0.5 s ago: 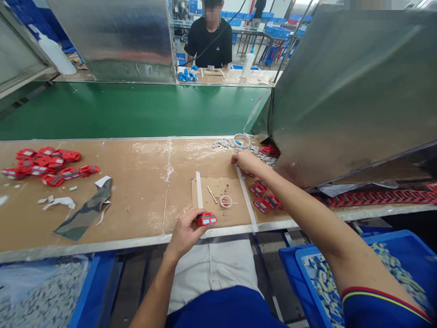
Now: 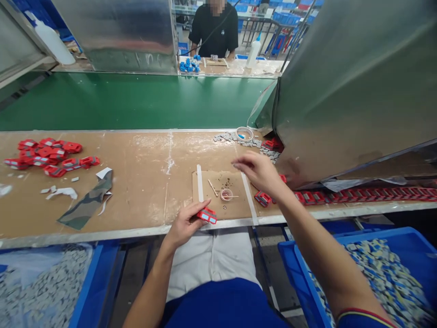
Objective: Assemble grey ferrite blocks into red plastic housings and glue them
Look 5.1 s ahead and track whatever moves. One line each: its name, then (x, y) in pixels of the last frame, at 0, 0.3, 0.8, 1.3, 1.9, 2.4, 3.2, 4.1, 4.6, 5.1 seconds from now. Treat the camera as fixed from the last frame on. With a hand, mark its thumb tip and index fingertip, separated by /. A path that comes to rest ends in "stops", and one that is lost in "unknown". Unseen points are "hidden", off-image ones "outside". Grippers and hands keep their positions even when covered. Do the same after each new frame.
small grey ferrite block: (233, 163) (219, 215) (215, 214) (215, 215) (217, 214) hidden hidden hidden hidden (210, 208)
left hand: (207, 220)/(211, 201) (209, 225)/(210, 213) (212, 224)/(214, 214) (212, 223)/(214, 215) (213, 221)/(216, 213) (213, 222)/(219, 215) (208, 221)/(209, 213) (208, 220)/(209, 220) (210, 223)/(214, 212) (206, 222)/(210, 211)
right hand: (234, 165)/(230, 167) (219, 215)/(218, 216) (216, 216)/(216, 221) (217, 218)/(217, 225) (220, 216)/(215, 218) (216, 216)/(215, 222) (215, 218)/(210, 213) (211, 221)/(210, 213) (216, 221)/(212, 220) (214, 221)/(215, 209)

